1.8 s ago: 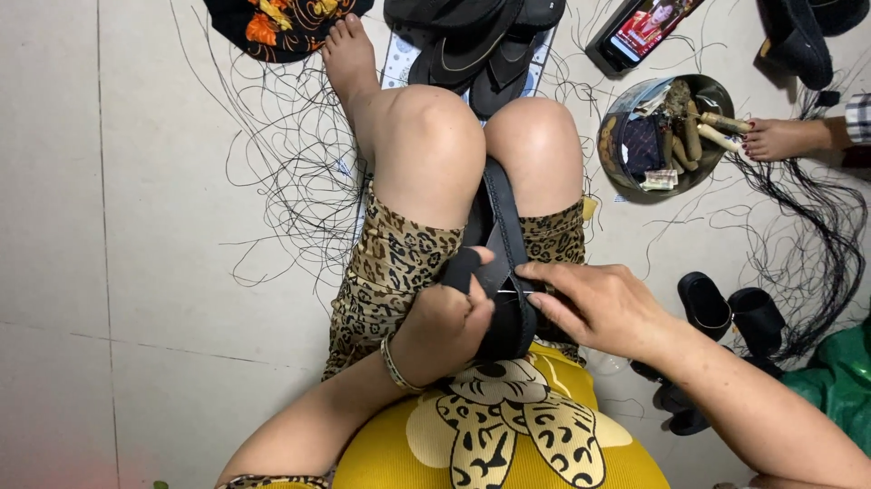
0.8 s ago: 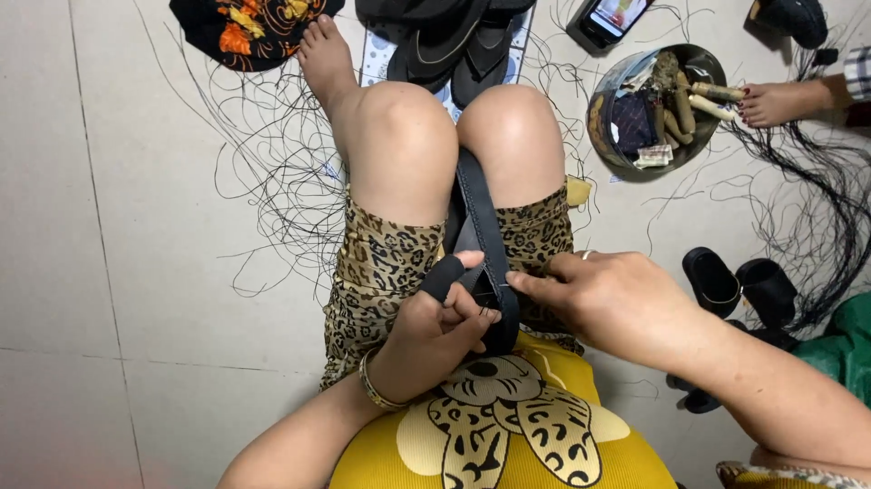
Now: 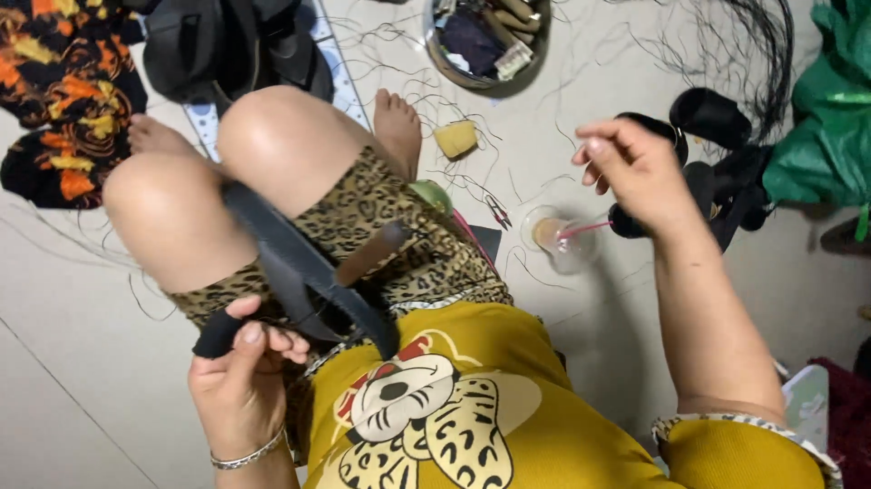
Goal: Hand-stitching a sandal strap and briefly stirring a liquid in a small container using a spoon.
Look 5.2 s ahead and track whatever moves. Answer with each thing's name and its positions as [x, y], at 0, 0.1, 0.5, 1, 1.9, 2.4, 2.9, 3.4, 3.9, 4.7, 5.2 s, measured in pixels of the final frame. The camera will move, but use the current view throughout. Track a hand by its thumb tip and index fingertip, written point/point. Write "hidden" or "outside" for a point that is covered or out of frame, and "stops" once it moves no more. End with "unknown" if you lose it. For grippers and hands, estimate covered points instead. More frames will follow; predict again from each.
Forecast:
black thong sandal: [302, 272] [295, 271] [295, 259] [313, 244] [307, 242] [304, 243] [307, 245] [313, 245] stops
left hand: [253, 329]/[253, 303] [266, 325]/[267, 298] [302, 312]/[305, 283] [333, 309]/[328, 279] [338, 306]/[331, 278] [336, 306]/[330, 280] [343, 309]/[334, 282] [352, 309]/[343, 284] [356, 306]/[349, 280] [354, 305]/[352, 276] [359, 304]/[355, 274]
right hand: [589, 151]/[577, 143] [582, 182]/[572, 179] [591, 212]/[611, 199] [567, 226]/[565, 219] [566, 237]/[559, 230] [576, 236]/[569, 232] [558, 239]/[556, 235] [563, 234]/[555, 232] [554, 233]/[552, 224] [562, 235]/[553, 232] [543, 232]/[544, 223]

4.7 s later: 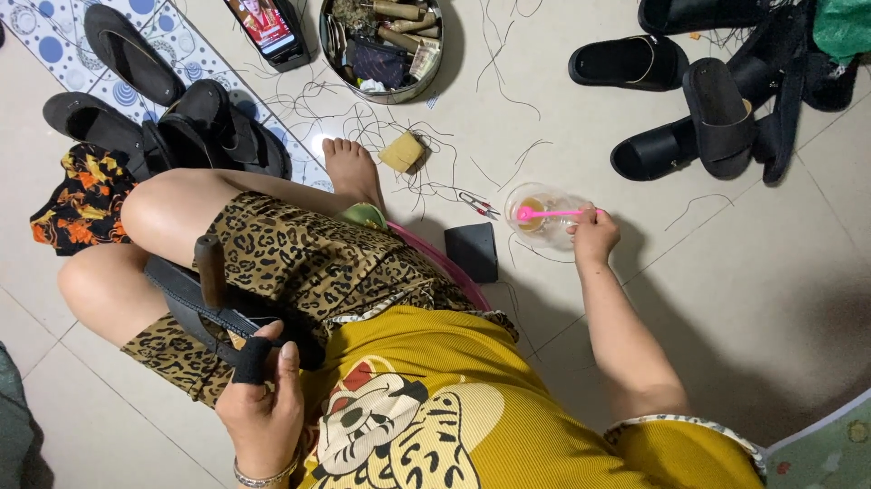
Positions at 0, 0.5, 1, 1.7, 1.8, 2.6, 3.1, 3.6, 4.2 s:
right hand: [588, 209]/[579, 209] [561, 214]/[560, 204] [574, 217]/[567, 214] [578, 213]/[573, 207] [572, 215]/[572, 206] [586, 211]/[574, 212] [596, 209]/[583, 208] [564, 211]/[556, 208] [590, 206]/[577, 210]

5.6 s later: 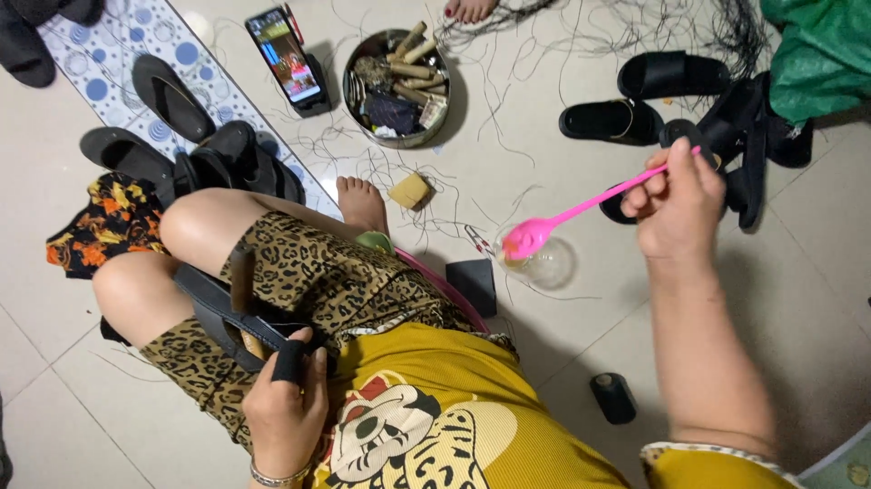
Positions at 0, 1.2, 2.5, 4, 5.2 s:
black thong sandal: [248, 319] [247, 323] [270, 330] [295, 321] [319, 322]
pink plastic spoon: [585, 206] [610, 200] [507, 246] stops
left hand: [317, 356]/[306, 334] [325, 363]/[314, 340] [250, 379]/[229, 377] [297, 363]/[267, 344] [302, 435]/[297, 458]
right hand: [685, 143]/[662, 166] [757, 91]/[719, 128] [506, 177]/[497, 158] [360, 293]/[340, 272] unknown

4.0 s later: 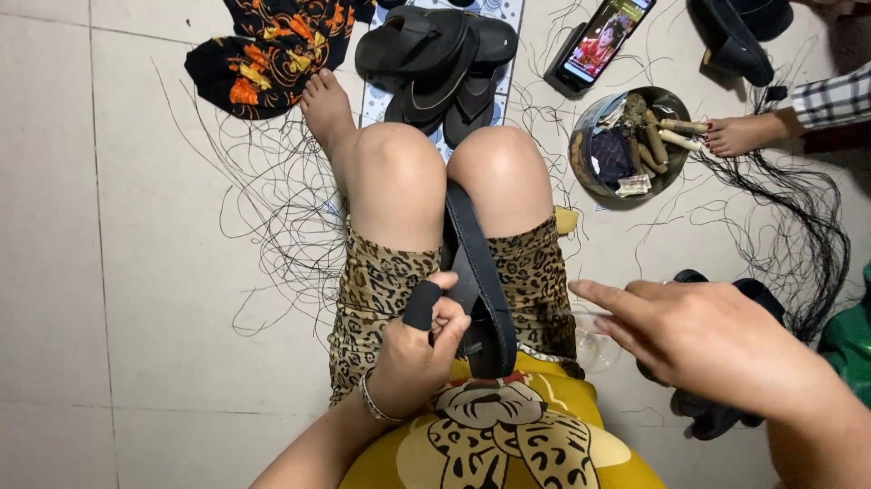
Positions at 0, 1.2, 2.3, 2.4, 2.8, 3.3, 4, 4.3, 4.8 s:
black thong sandal: [478, 278] [475, 286] [473, 272] [472, 292] [472, 292] [475, 291] [461, 290] [473, 292] [462, 292]
wooden-handled awl: hidden hidden [566, 321] [583, 282] [530, 318] [531, 318] [533, 317] [533, 316] hidden
left hand: [462, 321]/[454, 282] [371, 364]/[346, 378] [490, 342]/[488, 307] [395, 335]/[405, 326] [281, 293]/[265, 281] [474, 282]/[482, 259] [490, 380]/[487, 373] [478, 337]/[476, 346] [469, 330]/[451, 345]

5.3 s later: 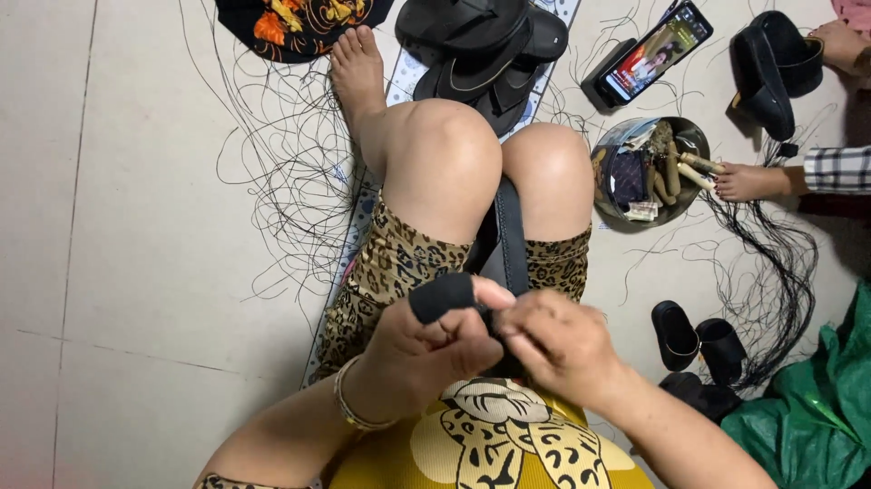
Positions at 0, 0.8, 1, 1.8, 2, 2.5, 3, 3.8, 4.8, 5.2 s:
black thong sandal: [501, 265] [501, 265] [501, 265] [498, 269] [522, 272] [508, 259] [501, 265] [490, 254] [484, 237] [478, 255]
black stitching thread: hidden [529, 327] [481, 316] [307, 279] [346, 276] [296, 279] [532, 282] [518, 282] hidden hidden
left hand: [482, 346]/[495, 305] [207, 185]/[249, 212] [249, 181]/[276, 208] [155, 276]/[187, 299] [108, 290]/[151, 316] [142, 287]/[126, 282] [331, 248]/[324, 260] [403, 281]/[384, 294] [401, 336]/[389, 334] [472, 290]/[452, 273]
right hand: [536, 315]/[526, 316] [548, 338]/[534, 347] [578, 278]/[560, 321] [519, 327]/[541, 250] [559, 316]/[555, 252] [532, 317]/[547, 251] [529, 315]/[545, 251] [537, 284]/[534, 281] [506, 302]/[528, 275] [554, 314]/[547, 276]

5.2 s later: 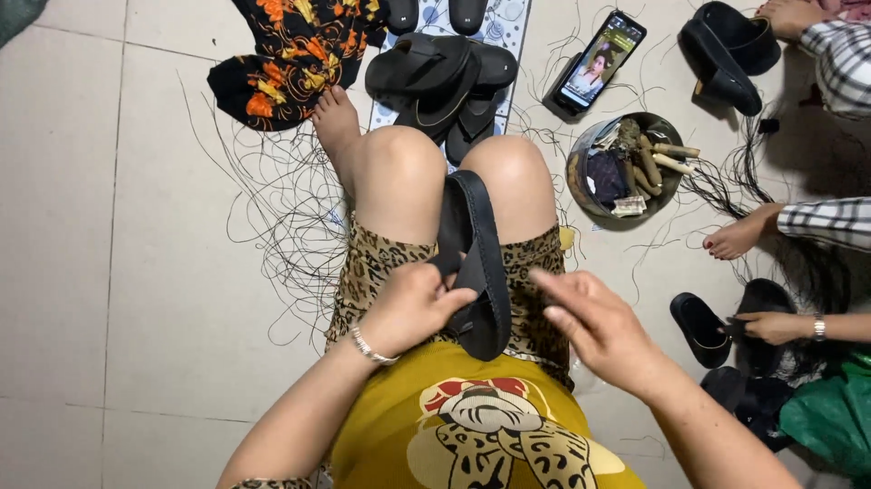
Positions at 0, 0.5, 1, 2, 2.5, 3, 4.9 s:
black thong sandal: [474, 265] [477, 262] [473, 250] [476, 244] [479, 257] stops
left hand: [469, 297]/[450, 285] [475, 279]/[448, 294] [461, 276]/[460, 273] [480, 329]/[484, 321] [473, 302]/[471, 277] [452, 282]/[463, 266] [260, 287]/[252, 317]
right hand: [554, 311]/[540, 275] [552, 307]/[516, 294] [512, 303]/[516, 288] [513, 288]/[508, 281] [556, 302]/[529, 271] [536, 315]/[549, 338] [585, 287]/[565, 242]

